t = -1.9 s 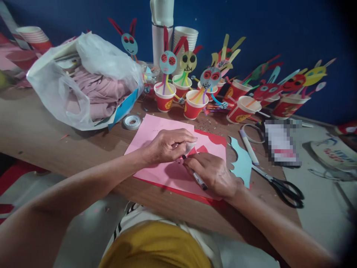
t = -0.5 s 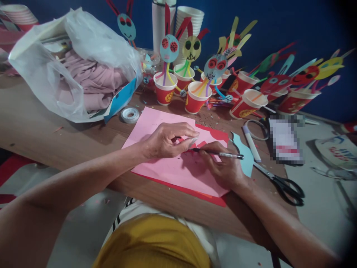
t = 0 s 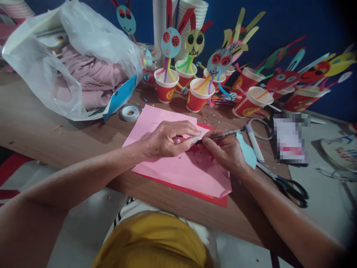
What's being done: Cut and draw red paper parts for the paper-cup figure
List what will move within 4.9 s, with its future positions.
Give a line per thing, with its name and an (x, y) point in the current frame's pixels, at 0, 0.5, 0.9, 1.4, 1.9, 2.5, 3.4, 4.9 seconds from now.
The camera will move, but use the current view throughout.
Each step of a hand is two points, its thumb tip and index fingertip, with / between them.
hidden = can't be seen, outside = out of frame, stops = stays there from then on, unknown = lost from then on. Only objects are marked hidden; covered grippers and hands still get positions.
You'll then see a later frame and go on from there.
black marker pen: (221, 136) (209, 115) (193, 108) (228, 118) (270, 142) (274, 152) (283, 151) (247, 168)
small white glue bottle: (195, 138) (195, 140) (195, 139) (194, 138) (174, 112) (169, 107) stops
left hand: (194, 140)/(203, 140) (195, 140)/(203, 140) (195, 139)/(203, 140) (191, 141)/(200, 136) (173, 112)/(178, 98) (169, 105)/(171, 95) (199, 130)/(200, 134) (189, 150)/(209, 142)
right hand: (204, 139)/(203, 145) (193, 129)/(195, 131) (185, 129)/(188, 133) (216, 121)/(217, 123) (249, 141)/(247, 137) (246, 142)/(237, 138) (254, 142)/(249, 143) (231, 165)/(225, 164)

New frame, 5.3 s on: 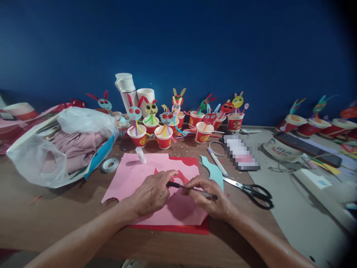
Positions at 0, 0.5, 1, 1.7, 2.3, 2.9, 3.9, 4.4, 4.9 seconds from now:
black marker pen: (192, 190) (190, 191) (202, 165) (191, 159) stops
red paper piece with scalloped edges: (174, 176) (174, 176) (174, 176) (162, 180) (162, 180) (170, 171) (164, 164) (161, 163) (158, 161)
black-handled scissors: (250, 191) (250, 191) (250, 191) (250, 191) (250, 191) (250, 191) (244, 186) (245, 189) (248, 210)
left hand: (163, 188)/(178, 174) (167, 187)/(179, 175) (152, 171)/(157, 161) (154, 178)/(158, 180) (149, 186)/(151, 187) (169, 179)/(168, 175) (168, 168)/(165, 168) (165, 165)/(163, 173) (161, 163)/(159, 168)
right hand: (189, 191)/(184, 191) (186, 191)/(181, 191) (199, 172)/(194, 164) (175, 174)/(170, 171) (169, 179)/(168, 176) (175, 170)/(176, 167) (255, 186)/(244, 183) (260, 196)/(245, 188) (278, 224)/(258, 217)

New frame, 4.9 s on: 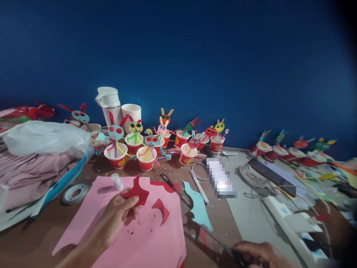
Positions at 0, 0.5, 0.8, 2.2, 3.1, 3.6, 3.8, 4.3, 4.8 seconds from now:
red paper piece with scalloped edges: (137, 194) (143, 187) (148, 184) (151, 181) (152, 188) stops
black-handled scissors: (226, 249) (202, 221) (185, 216) (171, 204) (170, 212) stops
left hand: (140, 196)/(137, 201) (149, 192)/(147, 198) (154, 191)/(151, 197) (156, 185)/(153, 191) (157, 193)/(156, 194) stops
right hand: (252, 266)/(235, 258) (212, 260)/(192, 231) (190, 246)/(182, 219) (175, 219)/(167, 210) (169, 234)/(166, 217) (168, 233)/(166, 216) (168, 236)/(166, 218) (172, 230)/(166, 216) (175, 229)/(167, 216)

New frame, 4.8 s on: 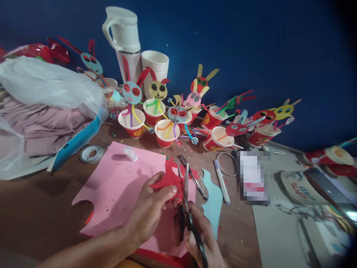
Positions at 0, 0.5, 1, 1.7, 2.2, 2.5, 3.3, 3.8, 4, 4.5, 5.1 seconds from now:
left hand: (176, 187)/(174, 184) (176, 187)/(172, 184) (172, 182)/(168, 181) (179, 187)/(178, 187) (178, 189)/(178, 188) (179, 189)/(176, 191) (179, 190)/(177, 193) (179, 195)/(181, 201) (178, 196)/(180, 199) (175, 198)/(176, 200) (180, 193)/(180, 196)
right hand: (190, 237)/(179, 206) (186, 233)/(175, 210) (185, 233)/(176, 211) (181, 242)/(175, 214) (185, 240)/(174, 215) (184, 241)/(175, 212) (183, 241)/(175, 219) (181, 241)/(175, 215) stops

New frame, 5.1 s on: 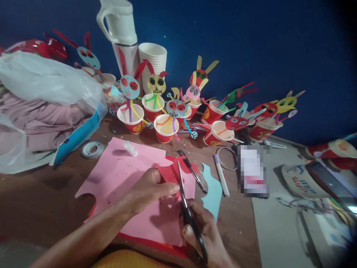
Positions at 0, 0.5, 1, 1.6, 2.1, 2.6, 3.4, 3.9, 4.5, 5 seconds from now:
red paper piece with scalloped edges: (171, 173) (170, 174) (170, 174) (170, 173) (176, 169) (175, 170) (176, 171) stops
left hand: (179, 186)/(178, 189) (175, 189)/(179, 191) (174, 189)/(178, 190) (171, 188)/(178, 189) (178, 182)/(179, 184) (172, 185)/(176, 184) stops
right hand: (178, 230)/(175, 210) (178, 232)/(174, 211) (181, 233)/(175, 212) (177, 232)/(176, 218) (181, 226)/(176, 210) (183, 233)/(175, 214) (181, 232)/(176, 220) stops

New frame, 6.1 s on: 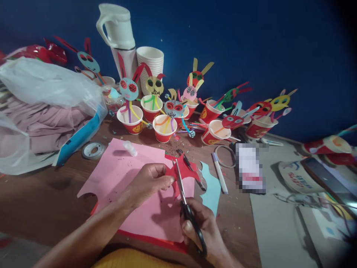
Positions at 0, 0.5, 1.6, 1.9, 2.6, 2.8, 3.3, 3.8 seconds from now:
red paper piece with scalloped edges: (180, 171) (179, 172) (177, 175) (178, 173) (178, 177) (178, 177) (178, 179) (181, 178)
right hand: (179, 223)/(176, 208) (183, 229)/(175, 211) (178, 229)/(174, 216) (179, 225)/(176, 210) (179, 228)/(175, 212) (178, 228)/(174, 212) (181, 227)/(175, 215) (185, 223)/(177, 212)

